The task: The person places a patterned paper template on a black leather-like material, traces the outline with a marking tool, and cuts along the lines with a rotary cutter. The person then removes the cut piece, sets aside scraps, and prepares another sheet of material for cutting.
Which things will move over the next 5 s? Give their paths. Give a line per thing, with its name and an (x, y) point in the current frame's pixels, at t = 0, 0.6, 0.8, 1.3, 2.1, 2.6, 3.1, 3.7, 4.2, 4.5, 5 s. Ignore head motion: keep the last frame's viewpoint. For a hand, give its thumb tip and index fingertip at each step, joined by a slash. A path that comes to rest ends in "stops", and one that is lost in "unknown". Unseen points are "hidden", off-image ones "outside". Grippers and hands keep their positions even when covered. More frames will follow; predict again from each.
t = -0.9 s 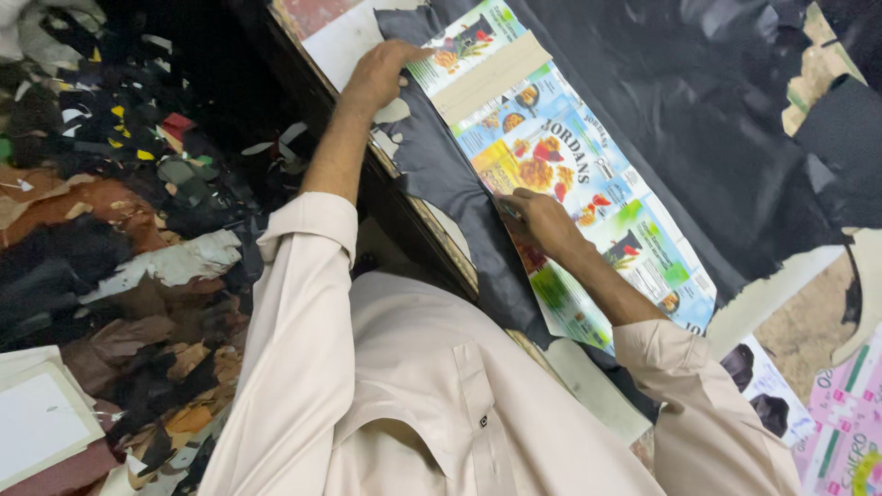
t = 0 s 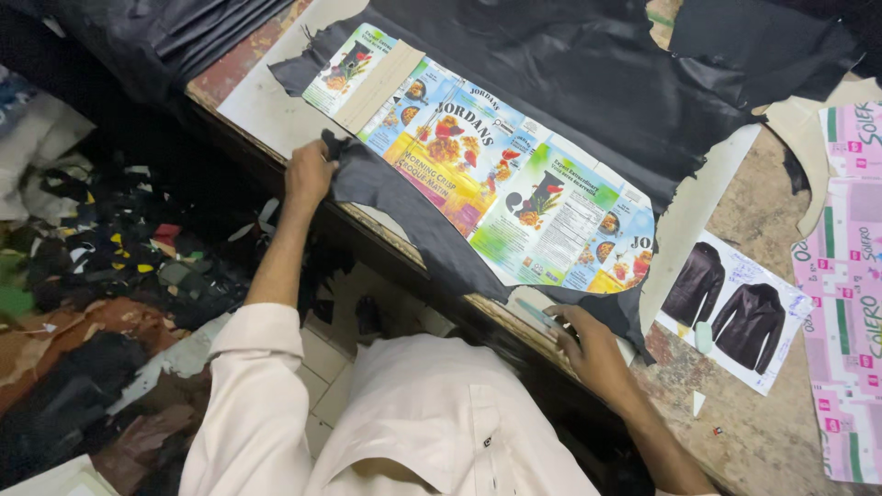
light blue cutting knife: (540, 317) outside (747, 324) (651, 218) (622, 309) (561, 313) (455, 314) (683, 364) (634, 277) stops
long black leather offcut: (420, 231) (863, 325) outside stops
left hand: (348, 163)/(333, 154) (573, 236)/(587, 220) (572, 266)/(610, 248) (557, 288)/(628, 266) (558, 300)/(614, 291) (554, 303)/(607, 301) (552, 302)/(605, 299) (563, 297)/(616, 286) (382, 168)/(361, 132) (365, 154)/(322, 116) (370, 148)/(332, 111)
right hand: (553, 337)/(549, 307) outside (750, 311)/(763, 301) (645, 227)/(655, 202) (610, 314)/(631, 292) (559, 304)/(588, 306) (445, 311)/(481, 314) (670, 361)/(705, 360) (605, 275)/(646, 269) stops

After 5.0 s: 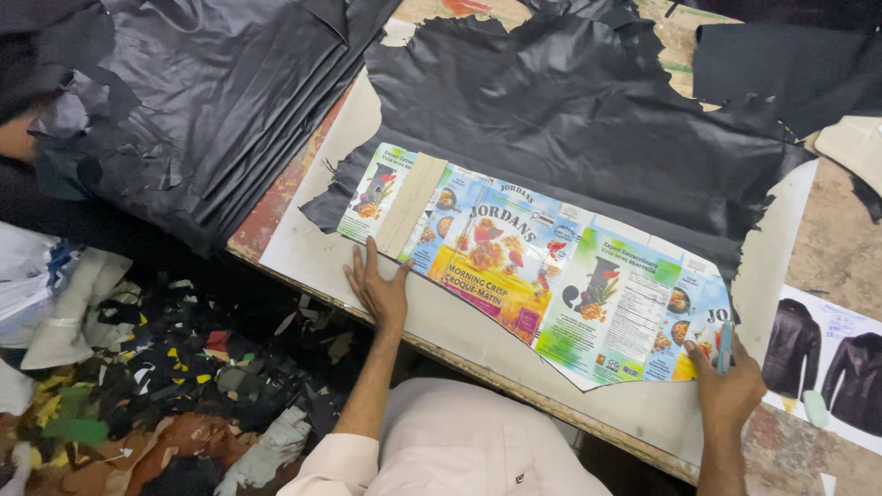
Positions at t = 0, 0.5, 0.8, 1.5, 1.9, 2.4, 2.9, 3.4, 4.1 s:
light blue cutting knife: (725, 346) (744, 347) (510, 215) (412, 152) (410, 152) (491, 180) (597, 219) (757, 293) (725, 340)
left hand: (414, 264)/(370, 238) (403, 265)/(384, 238) (420, 230)/(416, 201) (428, 230)/(430, 186) (424, 223)/(432, 190) (418, 218)/(429, 182) (418, 214)/(429, 176) (421, 213)/(434, 175) (413, 206)/(380, 173)
right hand: (688, 347)/(729, 338) (708, 347)/(742, 343) (522, 233)/(512, 208) (426, 160)/(416, 148) (426, 171)/(416, 149) (503, 193)/(491, 175) (606, 231)/(594, 209) (763, 308)/(753, 282) (728, 347)/(740, 332)

